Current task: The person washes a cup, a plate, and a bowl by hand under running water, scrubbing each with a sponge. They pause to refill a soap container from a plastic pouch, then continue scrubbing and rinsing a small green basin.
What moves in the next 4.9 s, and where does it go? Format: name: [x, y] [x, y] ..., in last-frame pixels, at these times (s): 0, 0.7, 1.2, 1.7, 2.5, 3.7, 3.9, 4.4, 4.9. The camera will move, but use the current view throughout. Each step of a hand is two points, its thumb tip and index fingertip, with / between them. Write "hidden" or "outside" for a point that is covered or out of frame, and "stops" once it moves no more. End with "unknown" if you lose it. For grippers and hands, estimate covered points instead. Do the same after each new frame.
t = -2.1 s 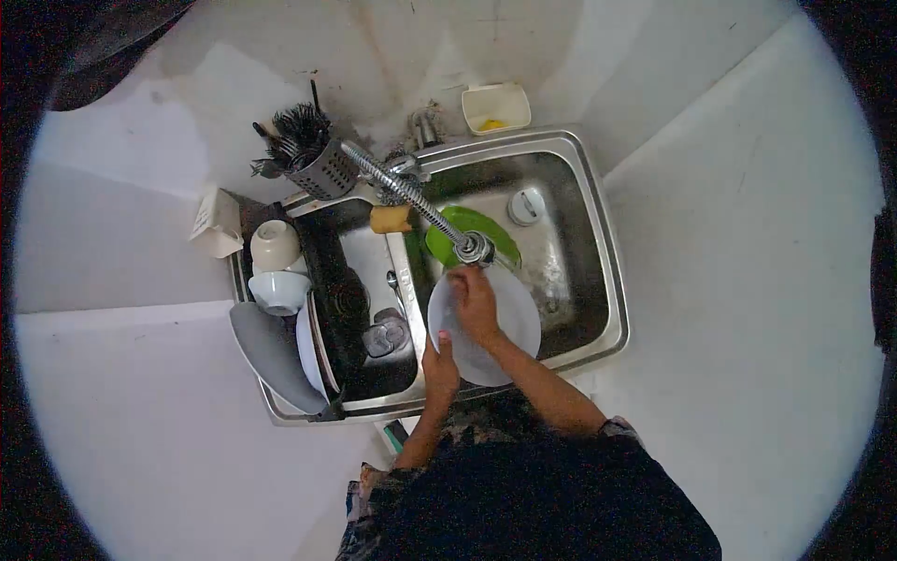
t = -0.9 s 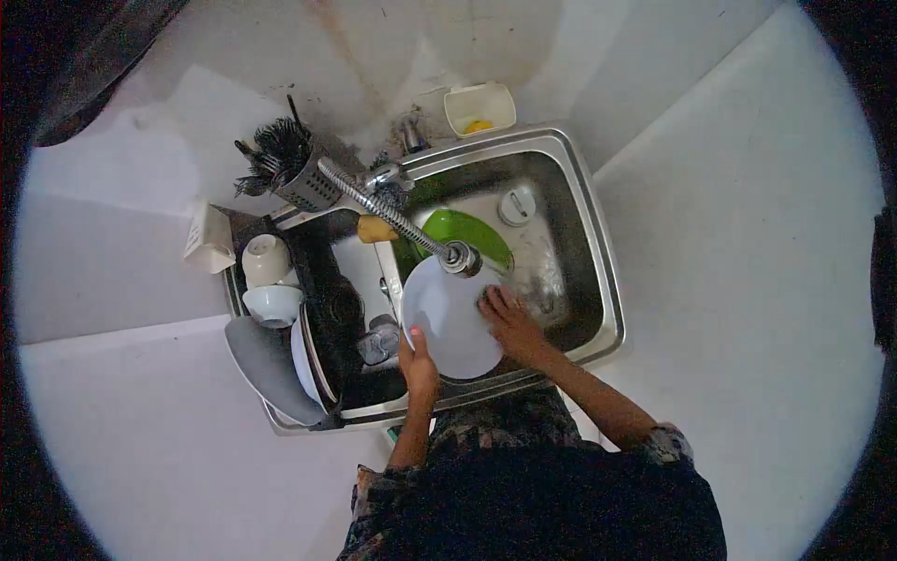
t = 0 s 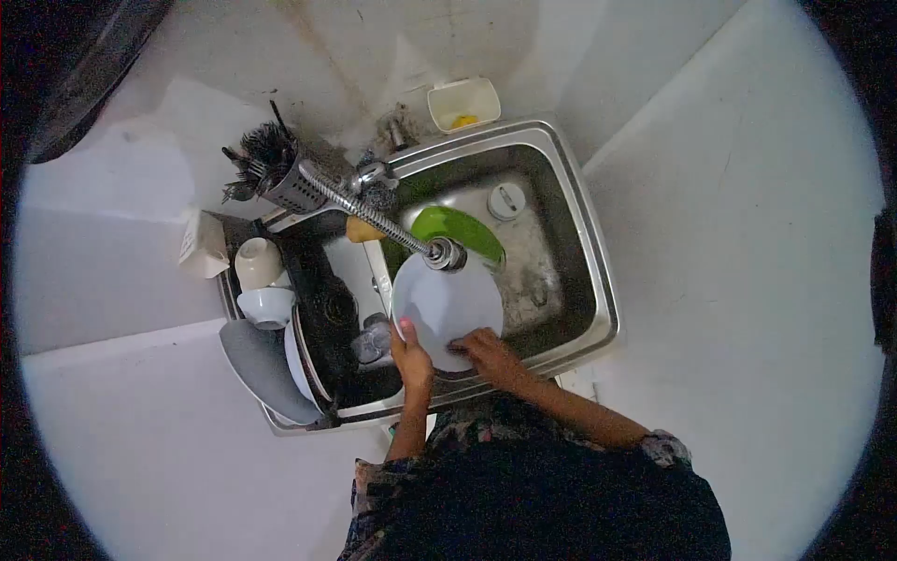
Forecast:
white plate: [447, 310] [467, 317] [521, 288] [468, 323] [456, 325] [455, 308] [469, 284] [487, 274] [484, 286]
yellow and green sponge: [457, 346] [440, 324] [464, 314] [491, 304] [469, 270] [470, 321] [520, 296] [547, 273] [547, 273]
left hand: [409, 315]/[404, 310] [425, 318]/[427, 312] [470, 306]/[478, 309] [444, 320]/[444, 316] [441, 322]/[439, 318] [434, 305]/[441, 306] [450, 290]/[454, 291] [469, 307]/[472, 305] [468, 299]/[465, 299]
right hand: [461, 349]/[452, 325] [444, 339]/[447, 314] [545, 280]/[543, 273] [501, 314]/[493, 302] [467, 277]/[462, 270] [479, 314]/[475, 305] [517, 295]/[515, 285] [461, 262]/[457, 232] [485, 249]/[494, 231]

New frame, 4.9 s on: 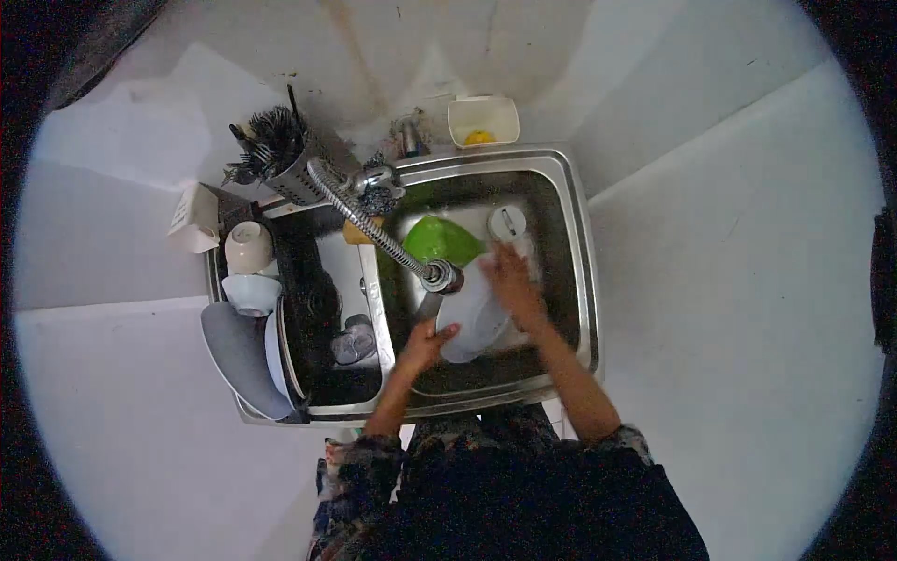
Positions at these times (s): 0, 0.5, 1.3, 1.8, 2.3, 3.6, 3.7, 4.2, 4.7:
white plate: [474, 309] [511, 301] [448, 303] [468, 305] [521, 325] [285, 382] [303, 378] [400, 403] [412, 351]
yellow and green sponge: [534, 299] [534, 299] [534, 299] [534, 299] [534, 299] [534, 299] [534, 299] [534, 299] [515, 300]
left hand: [456, 320]/[453, 318] [484, 263]/[461, 250] [409, 304]/[408, 298] [418, 310]/[419, 302] [450, 321]/[446, 310] [272, 402]/[226, 397] [278, 396]/[233, 387] [353, 399]/[370, 382] [373, 359]/[377, 352]
right hand: [481, 272]/[491, 254] [521, 301]/[522, 297] [476, 328]/[478, 294] [505, 311]/[520, 283] [558, 343]/[547, 309] [318, 389]/[292, 406] [337, 386]/[309, 403] [445, 420]/[421, 415] [507, 302]/[510, 290]

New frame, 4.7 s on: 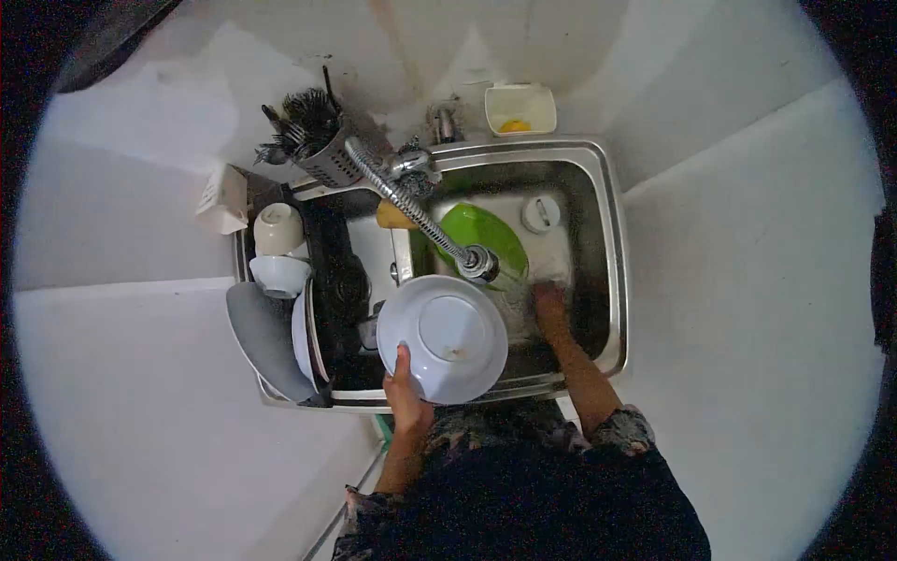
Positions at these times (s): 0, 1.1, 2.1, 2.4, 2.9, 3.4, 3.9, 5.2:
white plate: [443, 338] [460, 347] [467, 329] [468, 328] [458, 320] [510, 292] [503, 296] [513, 290]
yellow and green sponge: [545, 292] [462, 286] [433, 301] [426, 296] [461, 325] [547, 300] stops
left hand: [403, 345]/[407, 338] [453, 350]/[446, 357] [411, 328]/[433, 345] [408, 328]/[433, 327] [416, 315]/[425, 323] [489, 293]/[490, 294] [488, 315]/[483, 305] [461, 296]/[460, 289]
right hand: [538, 294]/[542, 281] [474, 298]/[462, 289] [445, 335]/[431, 315] [439, 332]/[427, 317] [480, 332]/[475, 321] [516, 302]/[513, 280] [499, 248]/[507, 230] [487, 298]/[486, 265]

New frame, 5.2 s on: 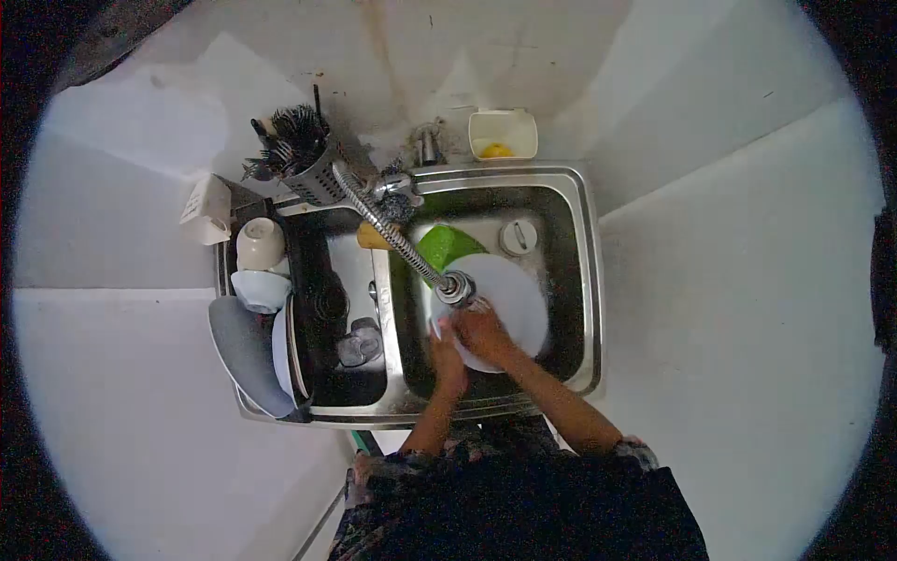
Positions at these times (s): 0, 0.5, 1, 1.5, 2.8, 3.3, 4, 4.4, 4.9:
white plate: [489, 311] [473, 311] [468, 318] [478, 362] [305, 347] [292, 344] [289, 352] stops
green leaf-shaped plastic dish: [451, 251] [451, 251] [451, 251] [451, 251] [451, 251] [451, 251] [456, 263] [466, 272] [450, 337]
pair of stacked white plates: [287, 349] [287, 349] [287, 349] [287, 349] [275, 344] [269, 347] [265, 356] stops
left hand: [438, 316]/[437, 310] [426, 318]/[426, 312] [420, 319]/[427, 314] [354, 365]/[349, 356] [275, 370]/[252, 346] [268, 375]/[247, 347] [390, 367]/[387, 359] [457, 343]/[455, 337] [441, 358]/[433, 341]
right hand: [463, 319]/[463, 287] [467, 346]/[460, 311] [470, 371]/[463, 347] [499, 389]/[507, 375] [297, 369]/[299, 355] [287, 399]/[281, 364] [497, 280]/[506, 272] [497, 298]/[502, 288] [512, 326]/[514, 315]

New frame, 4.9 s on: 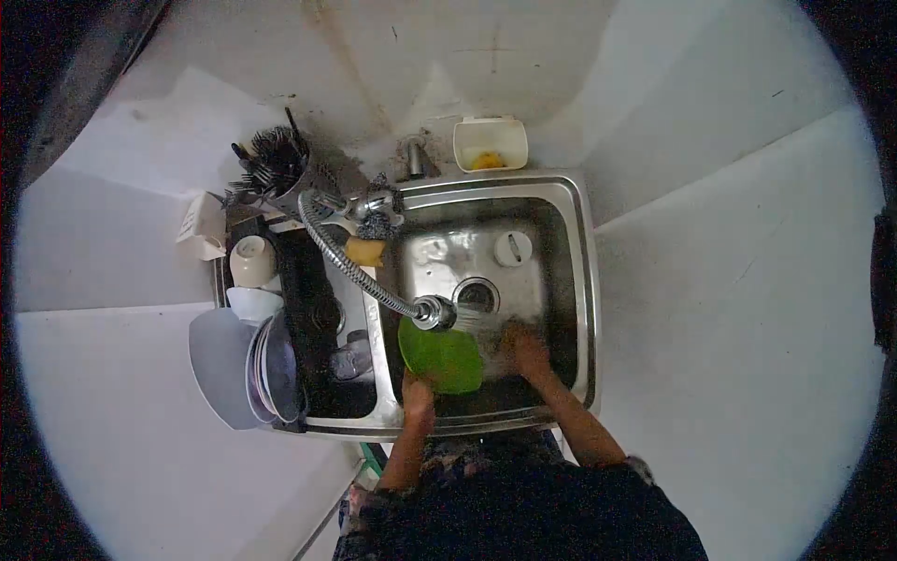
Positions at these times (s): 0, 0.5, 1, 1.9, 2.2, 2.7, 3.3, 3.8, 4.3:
yellow and green sponge: [513, 334] [516, 301] [473, 152] [473, 155] [493, 256] [411, 376] [432, 331] [442, 336] [410, 327]
green leaf-shaped plastic dish: [440, 353] [428, 366] [439, 351] [443, 347] [439, 358] [417, 372] [428, 378] [414, 361] [419, 373]
left hand: [432, 374]/[425, 355] [421, 389]/[406, 365] [437, 377]/[425, 359] [437, 373]/[425, 357] [426, 381]/[414, 365] [399, 393]/[395, 379] [398, 391]/[401, 381] [389, 379]/[389, 378] [397, 388]/[395, 381]
right hand: [506, 341]/[509, 330] [512, 301]/[508, 287] [464, 154]/[462, 145] [473, 156]/[468, 148] [497, 258]/[487, 242] [424, 382]/[408, 366] [425, 340]/[422, 332] [427, 348]/[432, 334] [405, 327]/[410, 322]

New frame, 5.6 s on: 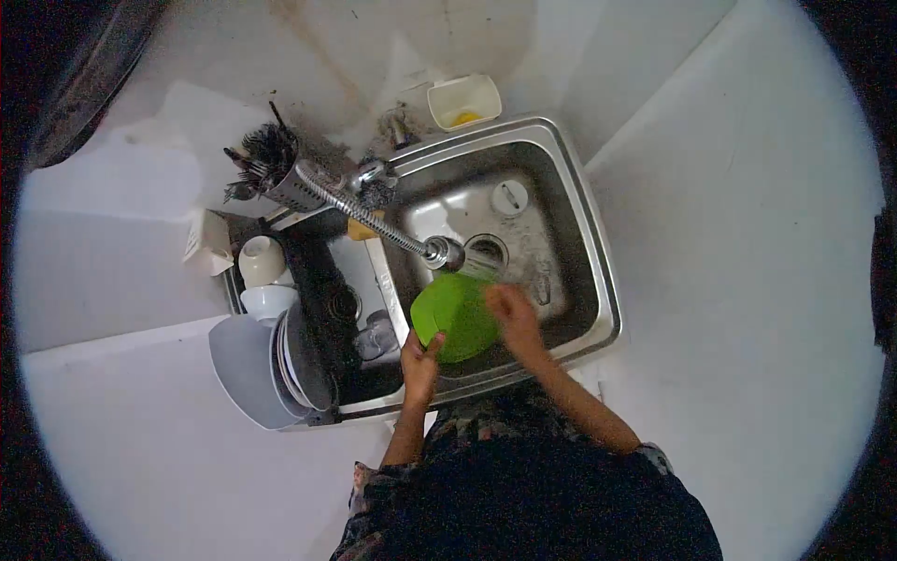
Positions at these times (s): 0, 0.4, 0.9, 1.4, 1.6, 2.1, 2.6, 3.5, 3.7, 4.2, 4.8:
yellow and green sponge: [493, 296] [431, 319] [503, 298] [501, 311] stops
green leaf-shaped plastic dish: [455, 317] [441, 324] [443, 310] [466, 308] [480, 308] [468, 287] [486, 300] [451, 294] stops
Mama dish soap refill pouch: hidden hidden hidden [610, 323] [610, 323] [588, 311] [637, 348] [586, 156] [570, 136] [556, 119] [540, 115]
left hand: [442, 329]/[433, 318] [434, 348]/[423, 347] [444, 337]/[430, 331] [452, 342]/[460, 319] [464, 348]/[480, 318] [462, 331]/[482, 311] [478, 347]/[481, 322] [557, 203]/[559, 184] [540, 169]/[560, 165] [519, 146]/[555, 145] [517, 140]/[551, 137]
right hand: [494, 297]/[493, 293] [435, 316]/[428, 306] [498, 298]/[501, 289] [590, 398]/[590, 391] [599, 382]/[600, 379] [592, 314]/[597, 309] [637, 363]/[638, 357] [551, 53]/[560, 41] [525, 46]/[531, 35] [501, 44]/[504, 29] [468, 36]/[467, 29]

